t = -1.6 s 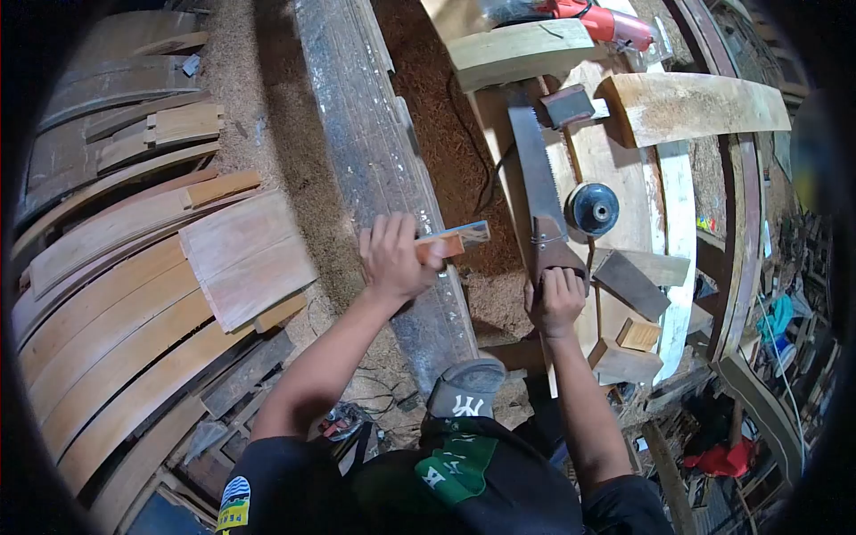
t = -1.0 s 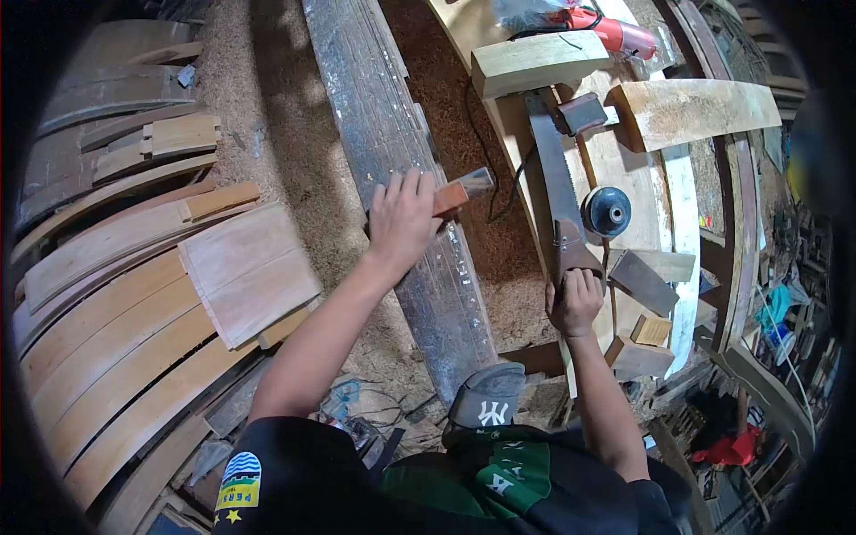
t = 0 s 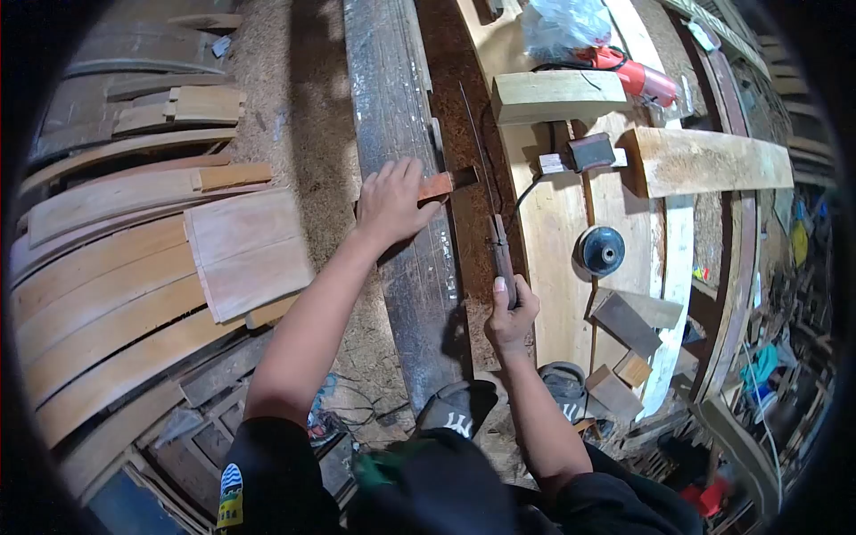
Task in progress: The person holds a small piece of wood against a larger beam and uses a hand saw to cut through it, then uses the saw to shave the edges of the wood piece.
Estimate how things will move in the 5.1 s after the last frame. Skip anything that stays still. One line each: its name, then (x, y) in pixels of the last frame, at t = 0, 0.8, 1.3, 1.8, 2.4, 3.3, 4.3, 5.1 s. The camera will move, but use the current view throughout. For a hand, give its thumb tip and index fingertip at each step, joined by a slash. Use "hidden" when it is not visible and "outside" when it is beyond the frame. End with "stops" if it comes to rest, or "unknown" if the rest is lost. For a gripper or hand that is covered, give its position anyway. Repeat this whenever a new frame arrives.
hand saw with wooden handle: (492, 209) (465, 227) (468, 229) (470, 227) (468, 230) (467, 217) (480, 237) (484, 237)
reddish-orange wood strip: (409, 194) (401, 193) (406, 188) (409, 188) (402, 190) (402, 174) (394, 159) (383, 132)
dark gray-brown wood strip: (439, 185) (430, 186) (428, 189) (433, 186) (435, 184) (431, 163) (430, 168) (440, 187)
left hand: (430, 199)/(417, 172) (434, 194)/(416, 175) (402, 165)/(413, 161) (420, 177)/(419, 172) (423, 201)/(419, 173) (422, 183)/(415, 162) (432, 177)/(419, 158) (440, 180)/(432, 174)
right hand: (500, 274)/(504, 296) (480, 298)/(478, 313) (485, 295)/(479, 315) (491, 295)/(484, 320) (484, 297)/(481, 318) (486, 284)/(481, 307) (500, 308)/(494, 332) (500, 303)/(493, 329)

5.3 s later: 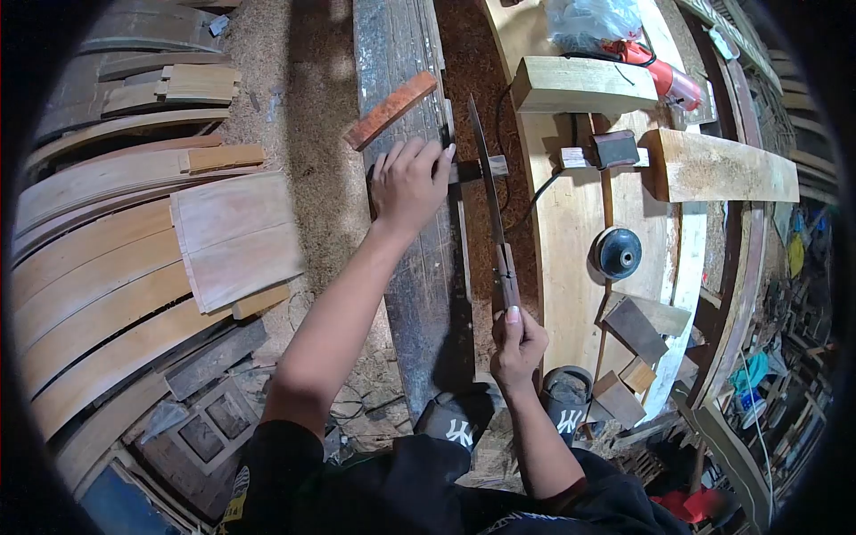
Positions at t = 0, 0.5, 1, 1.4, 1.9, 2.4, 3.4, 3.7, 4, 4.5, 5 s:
hand saw with wooden handle: (498, 227) (494, 230) (491, 238) (486, 203) (497, 248) (496, 232) (489, 177) (503, 254) (504, 258) (498, 239) (480, 197)
left hand: (448, 148)/(435, 154) (447, 149)/(434, 153) (440, 142)/(433, 156) (433, 142)/(433, 151) (435, 140)/(435, 151) (436, 129)/(433, 147) stops
right hand: (512, 305)/(500, 329) (507, 307)/(499, 331) (499, 319)/(492, 343) (490, 283)/(482, 307) (505, 320)/(497, 344) (505, 309)/(494, 336) (501, 253)/(495, 283) (503, 330)/(495, 350) (511, 331)/(503, 355) (506, 317)/(496, 342) (501, 265)/(493, 294)

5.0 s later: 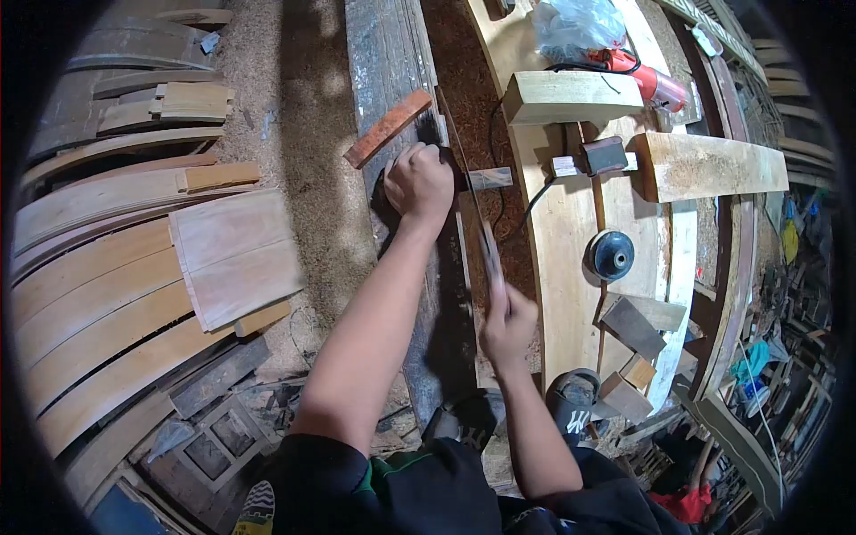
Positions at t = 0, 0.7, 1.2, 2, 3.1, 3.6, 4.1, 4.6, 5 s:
hand saw with wooden handle: (477, 210) (500, 238) (499, 246) (506, 246) (495, 252) (495, 252) (493, 223) (486, 187) (494, 233)
dark gray-brown wood strip: (459, 182) (461, 179) (460, 180) (462, 176) (451, 165) (449, 161) (456, 176) (455, 174) (449, 159)
left hand: (434, 148)/(432, 161) (438, 143)/(436, 156) (437, 141)/(435, 154) (437, 142)/(436, 159) (441, 177)/(442, 153) (443, 174)/(444, 152) (446, 187)/(451, 163) (447, 185)/(451, 162) (445, 169)/(443, 149)
right hand: (501, 273)/(494, 301) (514, 309)/(505, 337) (510, 317)/(501, 343) (519, 314)/(513, 340) (511, 322)/(502, 344) (509, 323)/(501, 353) (510, 289)/(502, 321) (502, 254)/(494, 281) (507, 298)/(497, 326)

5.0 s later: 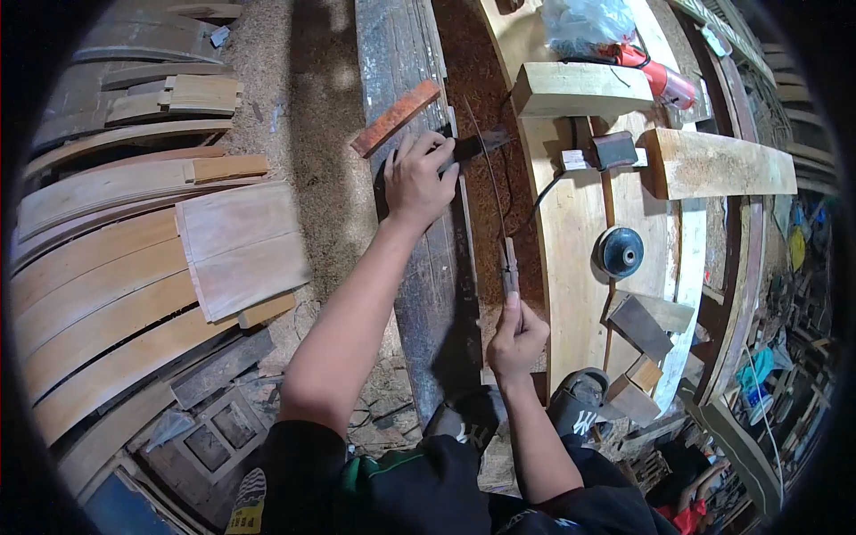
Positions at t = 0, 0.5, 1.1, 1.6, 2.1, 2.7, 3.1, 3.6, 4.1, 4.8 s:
hand saw with wooden handle: (502, 225) (499, 206) (499, 219) (501, 214) (496, 182) (504, 233) (503, 233) (504, 198) (499, 173) (502, 218)
dark gray-brown wood strip: (457, 150) (463, 159) (464, 166) (459, 149) (461, 159) stops
right hand: (514, 291)/(503, 320) (508, 281)/(498, 300) (510, 287)/(501, 315) (514, 282)/(507, 315) (510, 247)/(500, 268) (515, 299)/(508, 329) (512, 293)/(503, 320) (522, 263)/(513, 293) (518, 241)/(514, 277) (514, 295)/(506, 321)

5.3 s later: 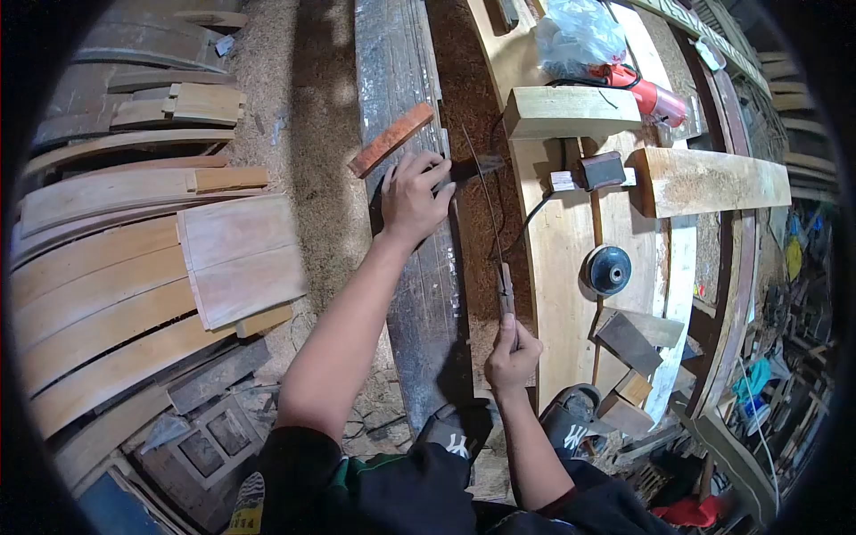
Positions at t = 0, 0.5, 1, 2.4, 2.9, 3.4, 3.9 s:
hand saw with wooden handle: (498, 246) (491, 210) (491, 235) (497, 269) (496, 215) (489, 197) (489, 204)
right hand: (508, 311)/(500, 340) (507, 273)/(501, 307) (500, 301)/(495, 328) (502, 336)/(492, 353) (511, 274)/(506, 304) (504, 264)/(496, 292) (498, 267)/(491, 294)

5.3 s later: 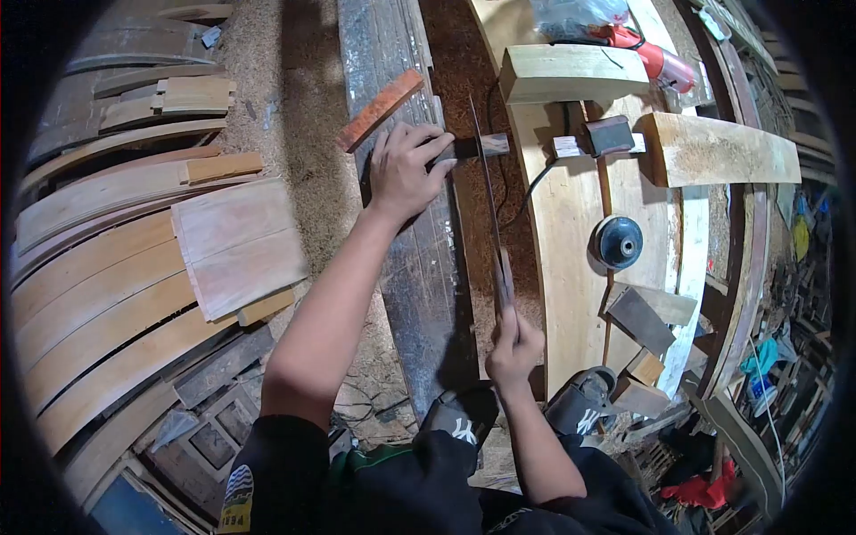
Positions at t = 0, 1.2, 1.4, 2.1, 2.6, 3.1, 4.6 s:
hand saw with wooden handle: (496, 231) (499, 240) (491, 179) (500, 244) (507, 229) (537, 123) (614, 155)
dark gray-brown wood strip: (456, 148) (455, 149) (456, 150) (461, 156) (460, 149) (447, 149) (426, 191)
left hand: (447, 160)/(449, 136) (450, 160)/(450, 137) (451, 162)/(450, 139) (451, 167)/(455, 143) (453, 160)/(452, 135) (447, 155)/(444, 137) (418, 210)/(404, 180)
right hand: (511, 308)/(502, 335) (509, 306)/(497, 328) (503, 249)/(497, 272) (504, 314)/(495, 339) (526, 301)/(512, 334) (605, 166)/(592, 246) (683, 256)/(668, 294)

